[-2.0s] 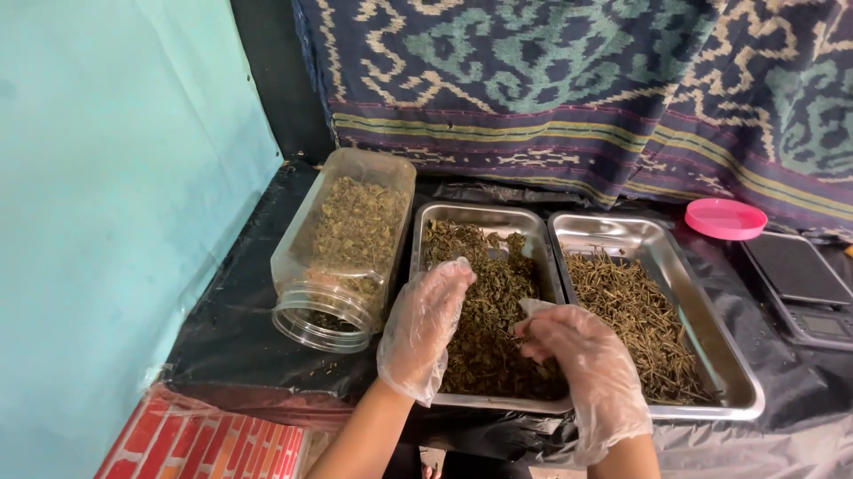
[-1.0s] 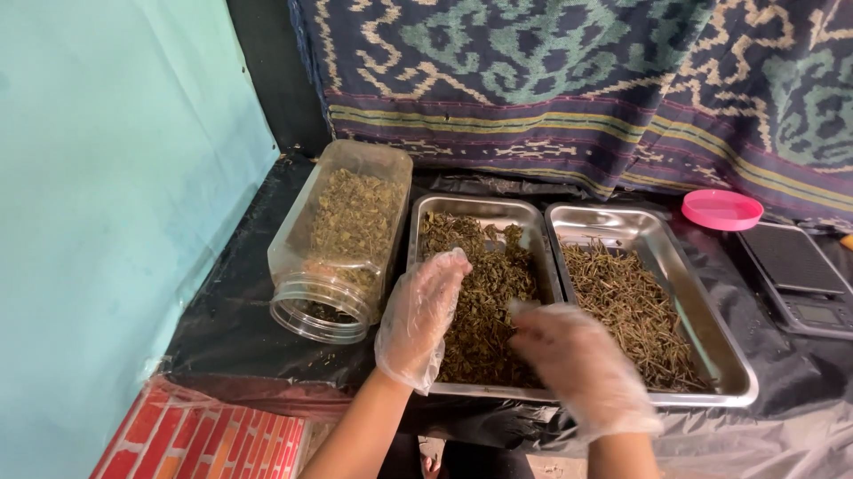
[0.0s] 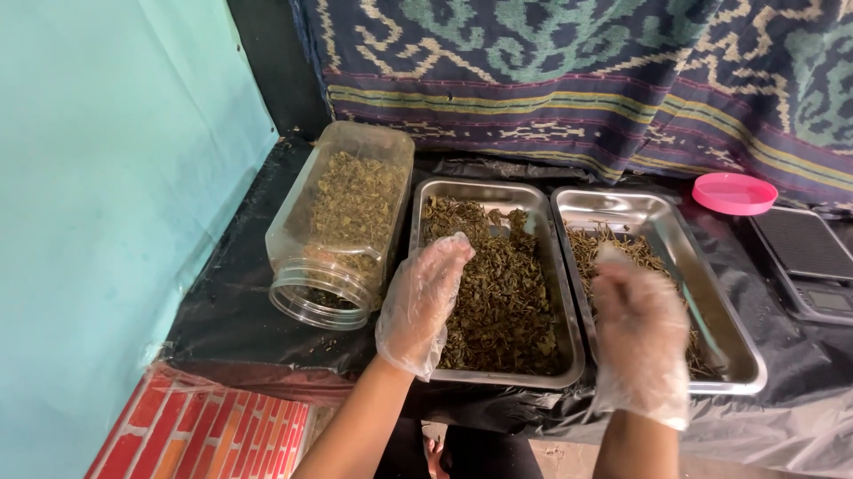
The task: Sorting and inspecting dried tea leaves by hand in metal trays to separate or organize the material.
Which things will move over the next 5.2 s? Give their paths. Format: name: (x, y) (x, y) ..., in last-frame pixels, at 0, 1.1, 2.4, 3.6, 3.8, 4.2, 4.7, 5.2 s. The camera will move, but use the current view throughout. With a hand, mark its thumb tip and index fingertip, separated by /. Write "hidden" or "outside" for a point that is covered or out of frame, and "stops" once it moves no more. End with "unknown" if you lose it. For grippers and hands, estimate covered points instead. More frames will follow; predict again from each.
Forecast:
right hand: (590, 276)/(599, 257) (521, 296)/(507, 279) (502, 314)/(488, 285) (601, 292)/(600, 255) (483, 313)/(469, 295) (516, 311)/(510, 295) (604, 297)/(604, 283) (546, 308)/(538, 286)

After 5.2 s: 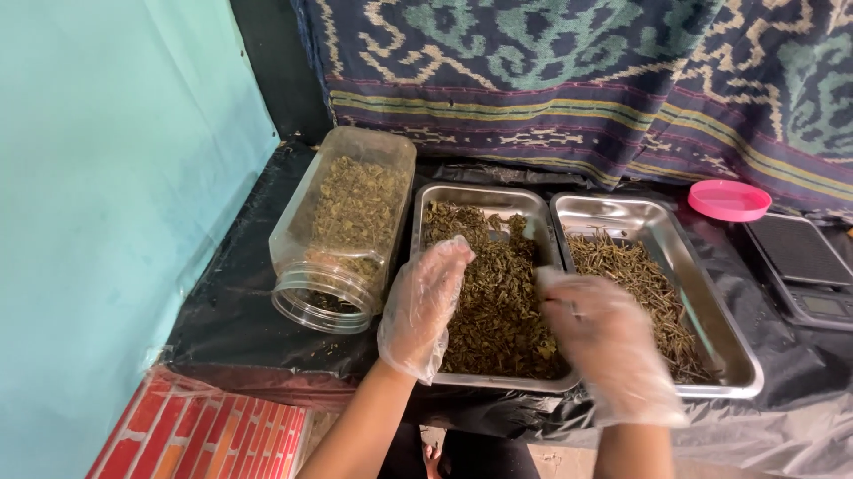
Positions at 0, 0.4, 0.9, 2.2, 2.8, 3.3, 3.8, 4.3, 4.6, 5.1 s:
left hand: (460, 261)/(471, 251) (454, 277)/(467, 243) (458, 266)/(462, 247) (461, 271)/(463, 257) (455, 271)/(462, 261) (459, 268)/(462, 261) (460, 274)/(465, 253) (461, 269)/(469, 258) stops
right hand: (550, 312)/(541, 290) (470, 310)/(449, 299) (516, 304)/(505, 291) (553, 313)/(554, 301) (508, 320)/(504, 301) (539, 302)/(532, 290) (625, 285)/(595, 265) (501, 330)/(492, 324) (532, 289)/(542, 282) (510, 329)/(498, 302)

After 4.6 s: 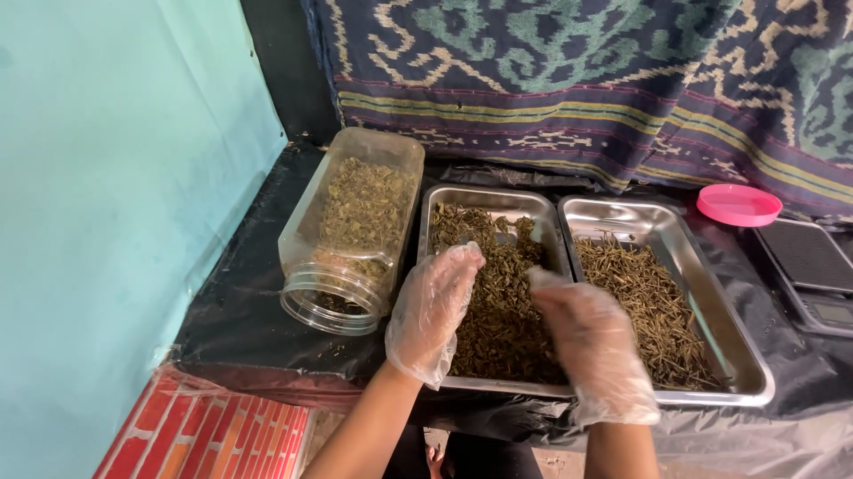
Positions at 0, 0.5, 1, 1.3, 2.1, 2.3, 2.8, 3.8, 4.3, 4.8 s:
right hand: (538, 291)/(549, 284) (516, 331)/(504, 304) (513, 307)/(511, 296) (619, 274)/(619, 256) (521, 316)/(512, 299) (522, 311)/(516, 289) (528, 310)/(518, 296) (561, 304)/(555, 285) (523, 307)/(515, 296) (516, 307)/(523, 267)

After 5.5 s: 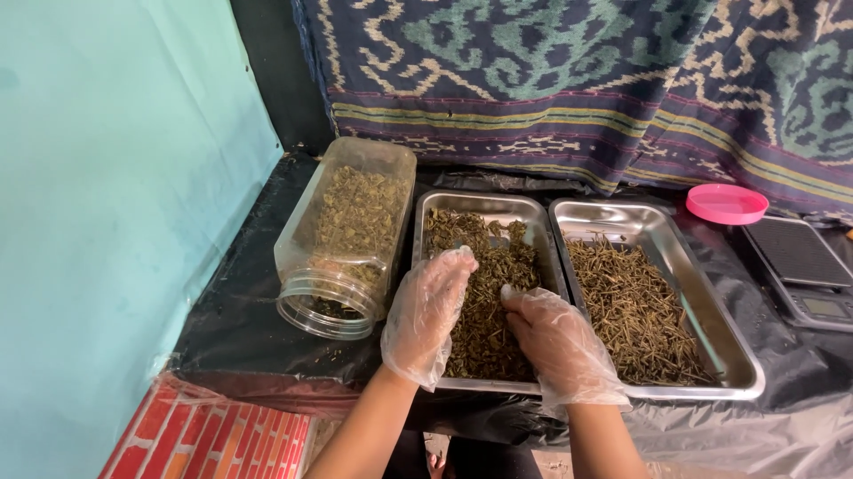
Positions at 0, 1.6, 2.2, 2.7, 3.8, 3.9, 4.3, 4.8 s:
right hand: (508, 314)/(500, 297) (515, 336)/(512, 311) (526, 315)/(519, 302) (643, 291)/(645, 274) (516, 308)/(511, 291) (506, 317)/(500, 304) (500, 326)/(461, 298) (508, 311)/(495, 285)

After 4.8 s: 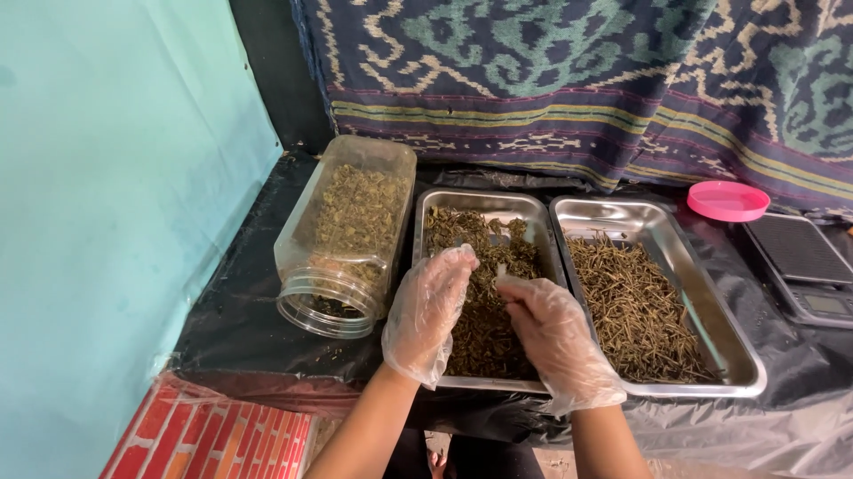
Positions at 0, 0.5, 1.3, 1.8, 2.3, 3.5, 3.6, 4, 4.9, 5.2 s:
handful of dried tea leaves: hidden hidden hidden hidden hidden hidden hidden hidden (484, 252) (489, 287)
left hand: (459, 279)/(464, 260) (461, 282)/(466, 259) (465, 270)/(470, 257) (466, 275)/(466, 258) (470, 275)/(473, 258) (495, 291)/(493, 297) (511, 274)/(506, 274) (503, 333)/(502, 281) (499, 258)/(499, 256) (472, 253)/(479, 263)
right hand: (509, 308)/(496, 282) (514, 304)/(503, 289) (597, 302)/(592, 284) (510, 325)/(504, 317) (634, 296)/(632, 278) (530, 324)/(526, 313) stops

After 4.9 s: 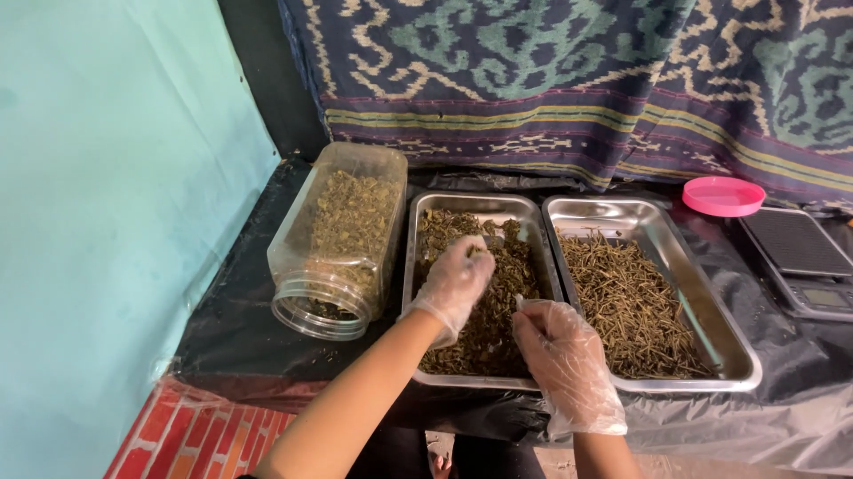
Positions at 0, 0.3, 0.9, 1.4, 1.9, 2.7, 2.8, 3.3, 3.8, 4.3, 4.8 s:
handful of dried tea leaves: (476, 254) (480, 288) (470, 298) (462, 298) (475, 300) (463, 300) (463, 301) (464, 302) (480, 302) stops
left hand: (490, 259)/(491, 258) (463, 254)/(471, 265) (433, 279)/(467, 285) (440, 280)/(469, 268) (446, 283)/(474, 272) (447, 282)/(485, 278) (450, 285)/(486, 271) (449, 282)/(485, 275) (451, 285)/(483, 285) (461, 286)/(479, 267) (455, 283)/(482, 285)
right hand: (518, 324)/(515, 313) (520, 323)/(515, 317) (516, 327)/(513, 315) (473, 320)/(480, 301) (536, 291)/(544, 278) (480, 313)/(482, 280) (482, 311)/(481, 280) (486, 303)/(480, 289) (530, 295)/(522, 298) (602, 306)/(607, 297) (556, 327)/(553, 291)

